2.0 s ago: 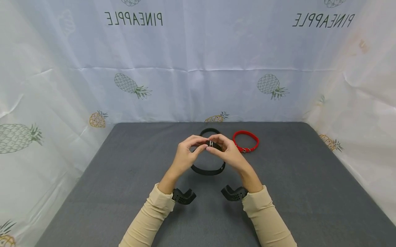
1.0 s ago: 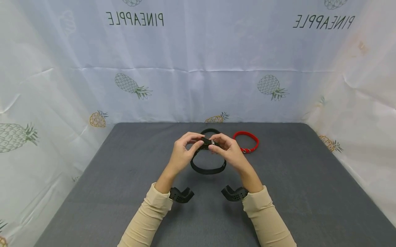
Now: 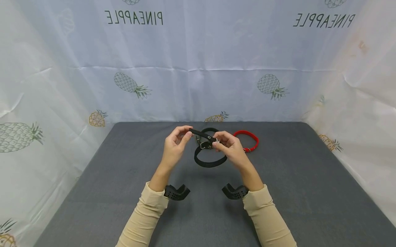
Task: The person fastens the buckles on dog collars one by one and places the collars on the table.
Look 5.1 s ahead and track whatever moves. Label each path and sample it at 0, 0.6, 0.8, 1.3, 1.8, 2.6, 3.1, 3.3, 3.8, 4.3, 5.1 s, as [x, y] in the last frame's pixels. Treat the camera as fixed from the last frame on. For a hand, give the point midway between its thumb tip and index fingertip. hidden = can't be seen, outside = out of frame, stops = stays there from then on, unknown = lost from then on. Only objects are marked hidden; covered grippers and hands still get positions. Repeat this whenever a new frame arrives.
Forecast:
left hand: [191, 131] [202, 139] [206, 142] [206, 144] [207, 146] stops

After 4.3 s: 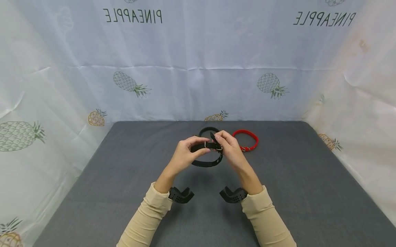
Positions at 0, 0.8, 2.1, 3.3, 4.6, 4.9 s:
black dog collar: [206, 154] [205, 151] [206, 152] [201, 147] [188, 134] [186, 129]
left hand: [210, 147] [208, 147] [206, 145] [195, 137] [172, 127] [171, 127]
right hand: [215, 139] [215, 146] [215, 146] [216, 143] [198, 134] [194, 131]

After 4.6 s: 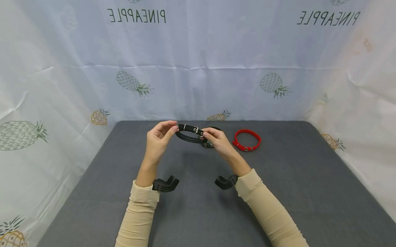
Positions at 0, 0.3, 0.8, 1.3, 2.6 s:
black dog collar: [191, 134] [190, 129] [185, 130] [183, 133] [181, 138]
right hand: [201, 134] [197, 131] [189, 133] [184, 138] [179, 146]

